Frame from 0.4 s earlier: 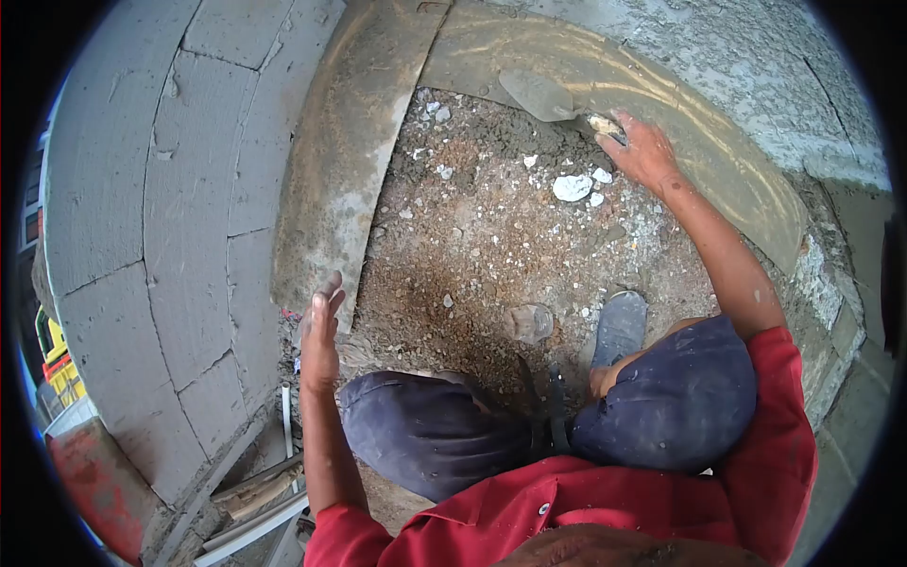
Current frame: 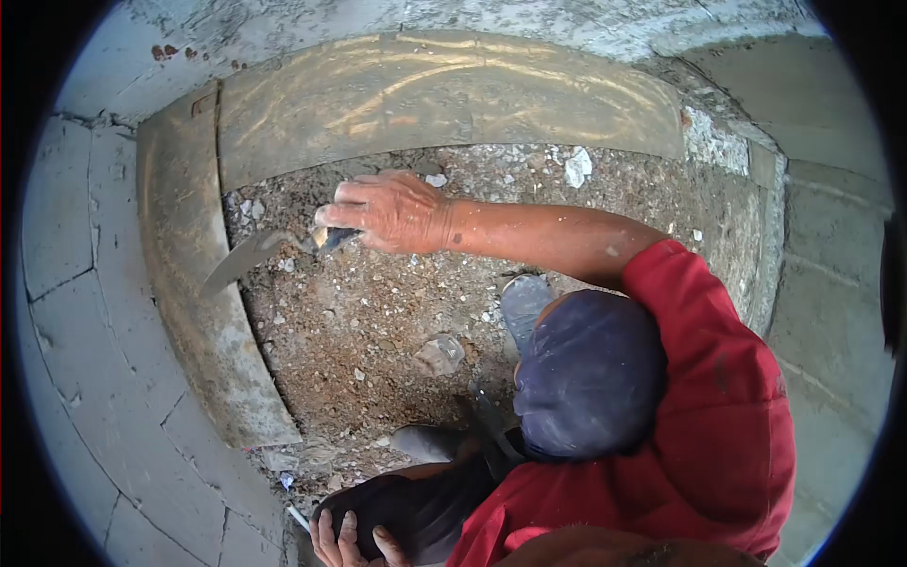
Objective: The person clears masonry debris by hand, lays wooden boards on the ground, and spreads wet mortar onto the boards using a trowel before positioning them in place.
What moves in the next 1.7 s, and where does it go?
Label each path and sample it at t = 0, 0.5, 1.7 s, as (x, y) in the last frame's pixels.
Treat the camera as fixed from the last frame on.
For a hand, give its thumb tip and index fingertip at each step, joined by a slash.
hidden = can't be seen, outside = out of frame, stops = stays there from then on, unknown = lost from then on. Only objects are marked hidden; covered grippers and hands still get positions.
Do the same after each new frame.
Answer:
masonry trowel: (264, 248) (319, 277) (767, 538)
left hand: (379, 530)/(351, 515) outside outside
right hand: (372, 232)/(336, 213) (482, 327)/(448, 292) outside/(741, 545)

